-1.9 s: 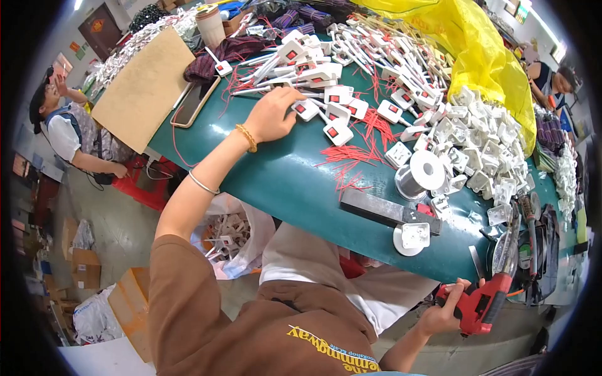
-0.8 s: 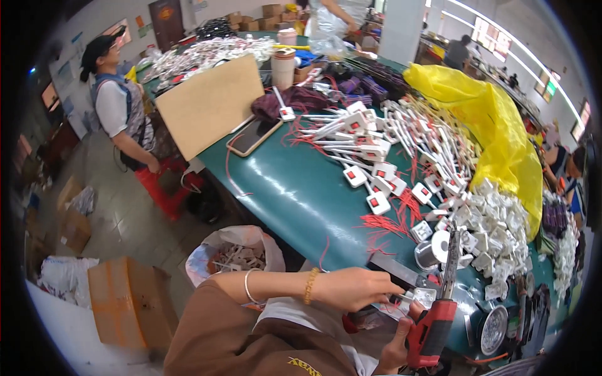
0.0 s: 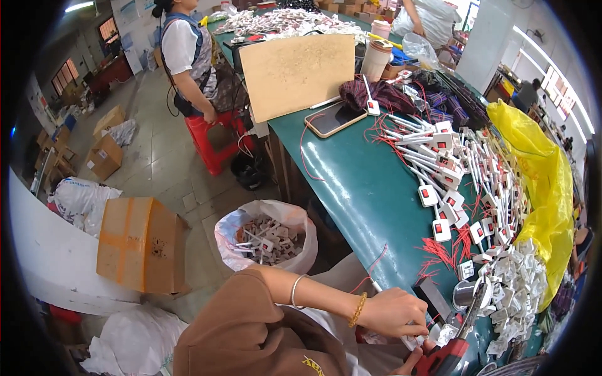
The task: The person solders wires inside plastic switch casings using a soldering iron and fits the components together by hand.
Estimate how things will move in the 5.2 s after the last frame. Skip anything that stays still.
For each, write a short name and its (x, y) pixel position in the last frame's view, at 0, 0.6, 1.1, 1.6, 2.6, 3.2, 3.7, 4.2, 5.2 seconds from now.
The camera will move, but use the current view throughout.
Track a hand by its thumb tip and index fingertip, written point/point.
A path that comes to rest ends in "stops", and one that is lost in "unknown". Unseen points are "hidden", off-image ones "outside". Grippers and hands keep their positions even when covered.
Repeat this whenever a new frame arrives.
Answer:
red soldering gun: (444, 359) (441, 364) outside outside outside outside outside outside outside
white switch casing with wires: (410, 340) (401, 361) (407, 358) (413, 354) (409, 369) (416, 365) (425, 355) (427, 351) (430, 355)
left hand: (421, 333)/(416, 330) (408, 352)/(404, 346) (397, 372)/(393, 364) (417, 347)/(421, 345) (419, 361)/(419, 356) (431, 352)/(431, 346) (438, 341)/(437, 337) (437, 332)/(436, 329) (439, 331)/(441, 329)
right hand: (405, 331)/(414, 324) (407, 347)/(411, 343) (418, 369)/(438, 361) (418, 366)/(446, 364) (423, 363)/(440, 363) (422, 363)/(443, 362) (440, 363)/(458, 359) outside outside

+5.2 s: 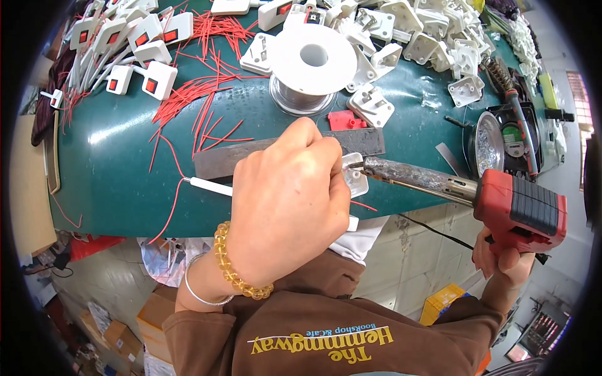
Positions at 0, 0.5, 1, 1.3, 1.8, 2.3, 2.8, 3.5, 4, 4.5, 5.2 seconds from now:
red soldering gun: (515, 209) (510, 214) (509, 216) (529, 223) (448, 228) (410, 205) (429, 219) (477, 292) (477, 298) (474, 305) (487, 306)
white switch casing with wires: (351, 224) (353, 223) (350, 223) (351, 224) (364, 210) (359, 200) (344, 220) (343, 223) (350, 219) (351, 219) (340, 216)
white plug base: (353, 175) (355, 174) (354, 175) (354, 175) (363, 171) (361, 172) (354, 179) (345, 177) (349, 174) (351, 173) (340, 171)
left hand: (329, 173)/(324, 173) (328, 174)/(323, 174) (327, 175)/(322, 176) (326, 175)/(320, 175) (337, 164)/(330, 167) (352, 160)/(334, 159) (344, 189)/(344, 183) (330, 184)/(327, 180) (336, 192)/(332, 188) (334, 193)/(334, 187) (329, 197)/(329, 189)
right hand: (506, 264)/(490, 210) (507, 268)/(486, 209) (512, 272)/(494, 209) (510, 283)/(496, 219) (396, 212)/(419, 189) (382, 199)/(391, 195) (377, 208)/(389, 199) (461, 327)/(444, 276) (445, 331)/(444, 298) (426, 339)/(439, 312) (462, 326)/(452, 295)

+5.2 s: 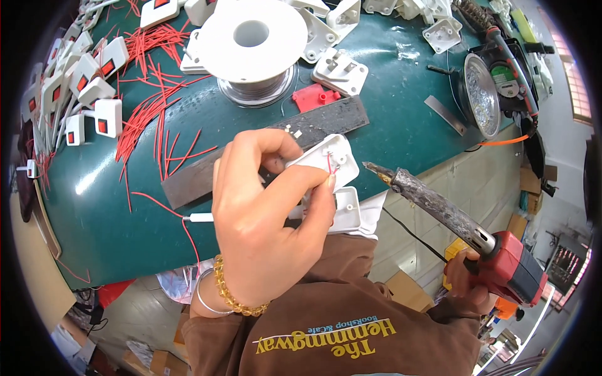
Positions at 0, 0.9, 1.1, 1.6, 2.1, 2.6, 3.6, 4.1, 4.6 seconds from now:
red soldering gun: (510, 268) outside outside (450, 108) (518, 137) (438, 158) (470, 162) (474, 234) (408, 241)
white switch casing with wires: (342, 210) (352, 206) (353, 205) (130, 335) (150, 262) hidden hidden hidden hidden
white plug base: (331, 162) (343, 158) (347, 159) hidden hidden hidden hidden hidden hidden
white switch casing with wires: (74, 130) (74, 130) (74, 130) (74, 130) (74, 130) (74, 130) hidden (46, 175) (275, 255)
white plug base: hidden hidden hidden (417, 121) (460, 113) (356, 123) (330, 177) stops
left hand: (325, 190)/(323, 183) (350, 190)/(335, 170) (334, 209)/(343, 165) (130, 340)/(52, 262) (155, 259)/(147, 257) (125, 272)/(127, 269) unknown
right hand: (488, 292)/(472, 259) outside outside (426, 122)/(449, 105) (468, 130)/(474, 115) (367, 151)/(390, 127) (428, 153)/(438, 135) (405, 223)/(445, 175) (305, 247)/(300, 233)

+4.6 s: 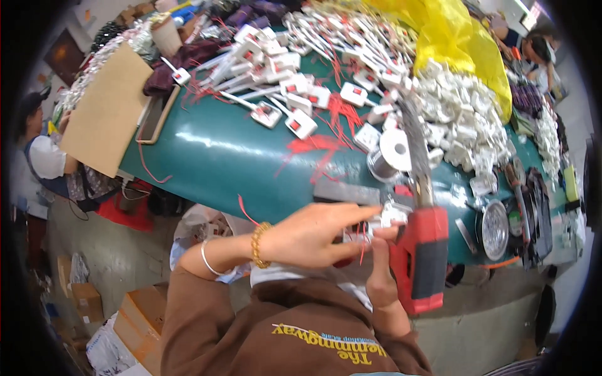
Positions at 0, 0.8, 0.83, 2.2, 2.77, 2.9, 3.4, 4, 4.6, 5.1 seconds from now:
red soldering gun: (420, 258) (417, 257) (419, 258) (446, 279) (491, 293) (499, 286) (500, 269) (501, 266) (503, 271) (497, 281)
white switch casing with wires: (362, 233) (351, 261) (352, 264) (373, 262) (394, 246) (396, 246) (401, 244) stops
left hand: (363, 248)/(378, 208) (354, 249)/(357, 237) (355, 248)/(358, 237) (381, 238)/(384, 231) (392, 224)/(388, 221) stops
right hand: (370, 245)/(372, 235) (370, 244)/(399, 227) (372, 244)/(403, 227) (400, 267)/(427, 247) (473, 313)/(476, 273) (484, 312)/(478, 274) (487, 297)/(477, 274) (485, 294)/(481, 271) (486, 302)/(481, 278) (471, 307)/(483, 290)

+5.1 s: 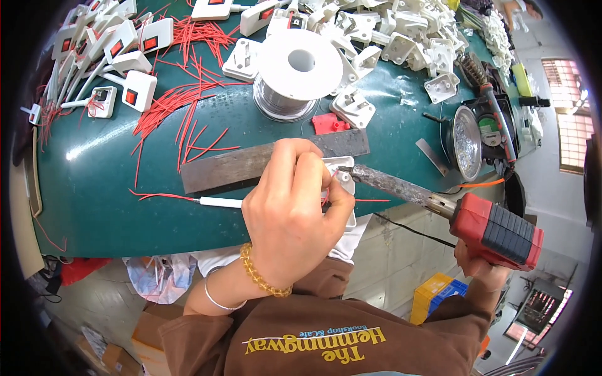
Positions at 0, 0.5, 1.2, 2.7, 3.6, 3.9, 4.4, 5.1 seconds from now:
red soldering gun: (493, 231) (501, 236) (428, 214) (460, 297) (469, 304) (476, 290) (510, 194) (424, 97)
white switch casing with wires: (349, 219) (345, 217) (328, 214) (342, 226) (342, 226) (340, 227) (333, 228) (330, 222)
left hand: (325, 181)/(319, 183) (321, 183)/(314, 186) (329, 207)/(335, 187) (319, 187)/(317, 181) (317, 188)/(318, 183) (317, 193)/(319, 187) (314, 195)/(312, 189) (338, 230)/(326, 185)
right hand: (466, 277)/(472, 235) (475, 272)/(465, 218) (356, 216)/(375, 189) (424, 308)/(423, 304) (411, 328)/(424, 316) (455, 318)/(445, 269) (456, 178)/(480, 150) (407, 114)/(432, 83)

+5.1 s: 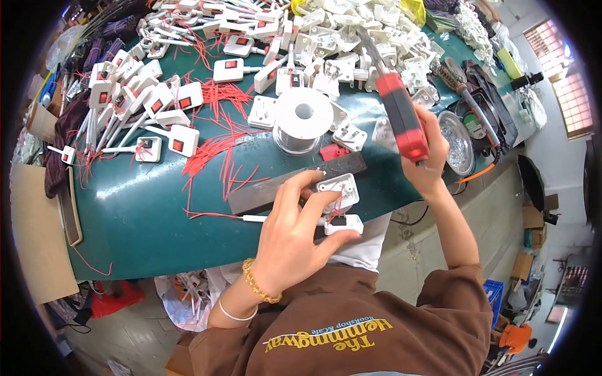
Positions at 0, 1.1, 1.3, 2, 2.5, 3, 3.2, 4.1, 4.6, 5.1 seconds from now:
red soldering gun: (403, 115) (452, 169) (449, 173) (380, 218) (440, 201) (441, 235) (445, 238) (481, 243) (475, 214) (493, 227)
white switch casing with wires: (344, 225) (350, 199) (323, 234) hidden hidden hidden hidden hidden hidden hidden
white plug base: (339, 192) (345, 177) (326, 188) hidden hidden hidden hidden hidden hidden hidden
white switch casing with wires: (148, 149) (148, 149) (148, 149) (148, 149) (145, 156) (280, 224) (281, 227) (333, 223) (330, 212) hidden
white plug base: (384, 133) (389, 156) (375, 167) (330, 193) (334, 192) (334, 192) (334, 192) (340, 190) (344, 188) (344, 188)
left hand: (351, 230)/(337, 197) (358, 218)/(349, 187) (327, 258)/(300, 225) (168, 271)/(162, 261) (143, 159)/(138, 156) (275, 241)/(273, 218) (265, 246)/(271, 217) (330, 199)/(327, 198) stops
right hand: (393, 132)/(405, 102) (409, 166)/(429, 139) (395, 176)/(406, 149) (361, 198)/(368, 180) (402, 195)/(401, 181) (389, 228)/(411, 192) (397, 230)/(420, 200) (467, 260)/(457, 210) (476, 246)/(445, 219) (482, 271)/(461, 233)

